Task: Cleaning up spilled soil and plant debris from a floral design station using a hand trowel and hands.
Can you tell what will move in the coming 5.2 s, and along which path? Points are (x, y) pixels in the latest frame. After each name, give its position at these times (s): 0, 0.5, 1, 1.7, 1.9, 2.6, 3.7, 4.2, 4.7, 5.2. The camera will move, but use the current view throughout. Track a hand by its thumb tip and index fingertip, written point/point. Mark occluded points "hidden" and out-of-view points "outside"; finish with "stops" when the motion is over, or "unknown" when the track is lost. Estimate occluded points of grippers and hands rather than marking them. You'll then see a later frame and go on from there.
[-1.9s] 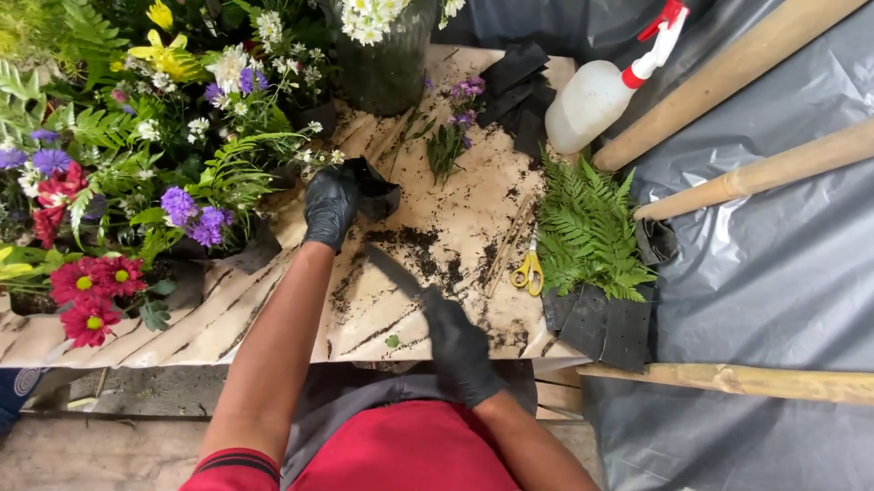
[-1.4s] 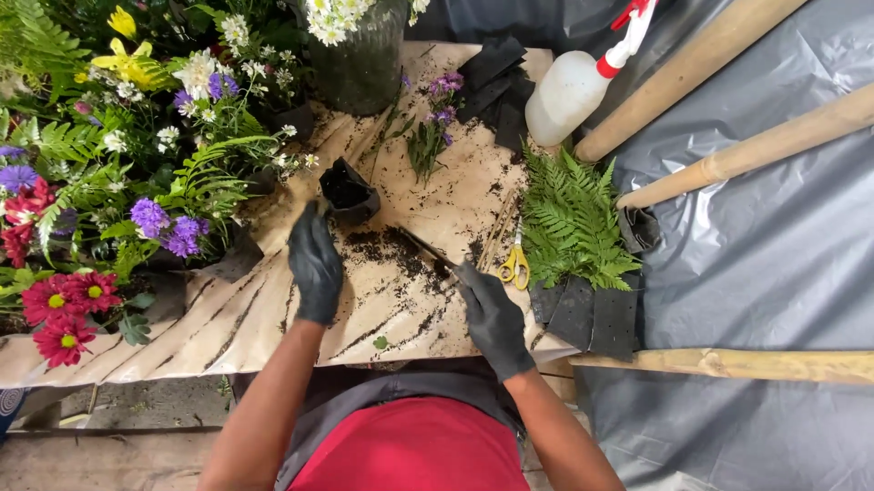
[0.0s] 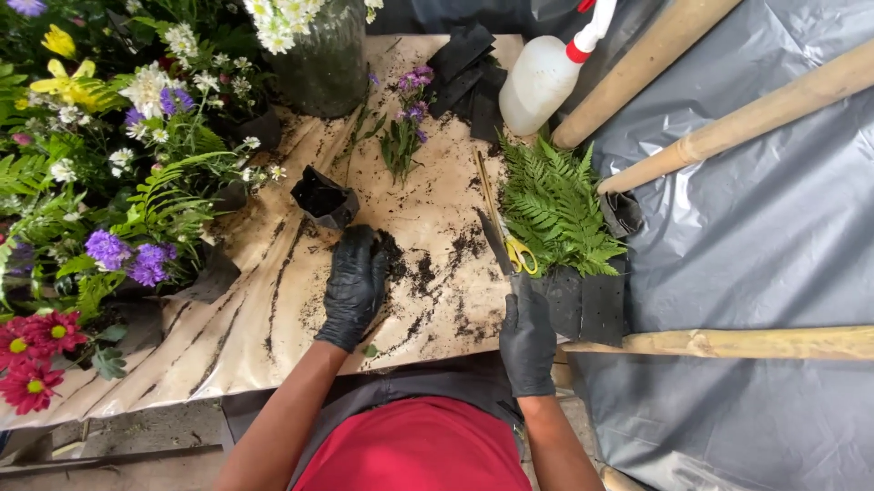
black hand trowel: (498, 250) (449, 230) (357, 326) (423, 285) (447, 309) (412, 248) (427, 271) (439, 240) (414, 259) (421, 268)
left hand: (389, 255)/(376, 228) (375, 265)/(366, 236) (297, 246)/(316, 228) (349, 261)/(342, 247) (385, 250)/(377, 227) (358, 254)/(360, 230) (361, 248)/(368, 227) (384, 244)/(382, 221) (376, 236)/(374, 215) (404, 235)/(404, 212)
right hand: (504, 296)/(517, 274) (472, 274)/(472, 245) (413, 351)/(393, 333) (462, 322)/(456, 294) (489, 332)/(479, 311) (460, 271)/(448, 248) (474, 298)/(464, 276) (459, 290)/(464, 260) (433, 313)/(435, 284) (438, 298)/(436, 290)

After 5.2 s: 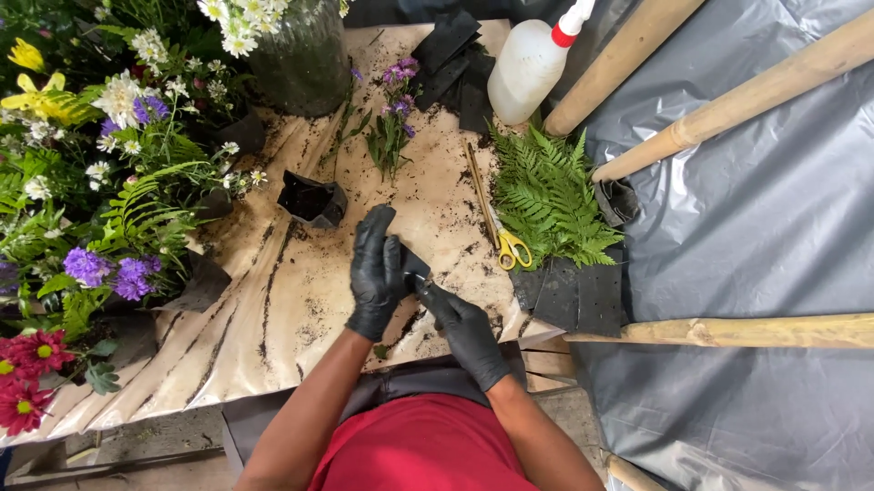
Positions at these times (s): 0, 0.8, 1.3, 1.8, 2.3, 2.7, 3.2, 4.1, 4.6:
black hand trowel: (412, 269) (377, 258) (293, 268) (361, 252) (278, 305) (186, 309) (408, 221) (375, 249) (375, 249)
small black nursery bag: (313, 200) (316, 208) (318, 234) (342, 242) (324, 245) (317, 240) (323, 243) (325, 259) (327, 255)
pile of dark soil: (400, 259) (393, 223) (346, 224) (383, 222) (345, 244) (318, 246) (322, 248) (324, 267) (328, 262)
left hand: (391, 237)/(390, 214) (328, 232)/(332, 224) (317, 233)/(311, 223) (321, 225)/(319, 216) (316, 222)/(313, 219) (304, 210)/(304, 207) (300, 236)/(298, 229) (307, 246)/(300, 240) (318, 235)/(305, 217)
right hand: (431, 298)/(429, 291) (458, 242)/(458, 230) (415, 220)/(416, 211) (453, 223)/(451, 215) (400, 231)/(407, 225) (361, 232)/(361, 218) (453, 224)/(460, 218) (352, 263)/(349, 262) (364, 260)/(355, 251)

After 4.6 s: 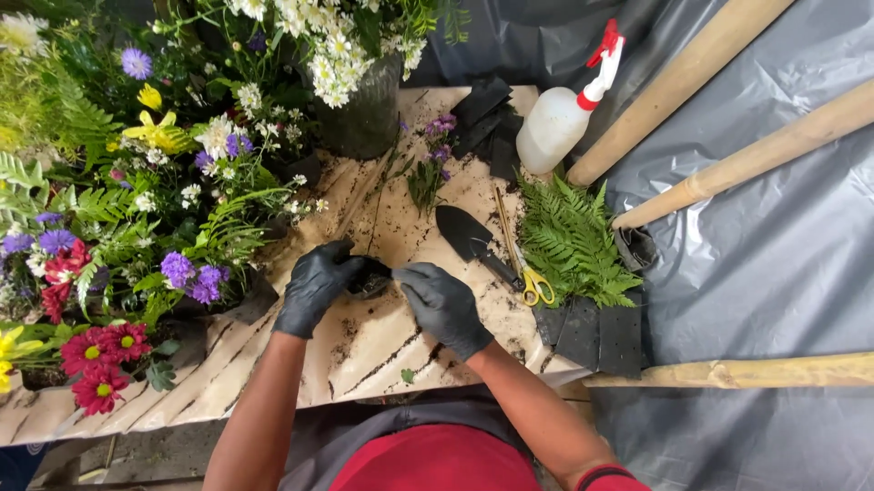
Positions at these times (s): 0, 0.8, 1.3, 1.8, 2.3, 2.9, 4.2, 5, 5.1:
bunch of pink-purple flower sprigs: (432, 162) (432, 162) (432, 162) (432, 162) (428, 159) (483, 151) (459, 158) stops
small purple flower sprig: (440, 158) (437, 162) (459, 180) (470, 173) stops
left hand: (362, 258)/(350, 243) (321, 268)/(329, 259) (326, 271)/(330, 260) (331, 279)/(338, 263) (328, 277)/(343, 262) (326, 277)/(338, 267) (360, 260)/(362, 249) (352, 269)/(363, 258) (352, 269)/(364, 257)
right hand: (401, 284)/(393, 275) (428, 183)/(438, 191) (448, 202)/(451, 203) (463, 179)/(476, 181) (427, 206)/(434, 208) (485, 206)/(483, 209) (398, 283)/(401, 259) (404, 290)/(400, 276) (405, 288)/(399, 275)

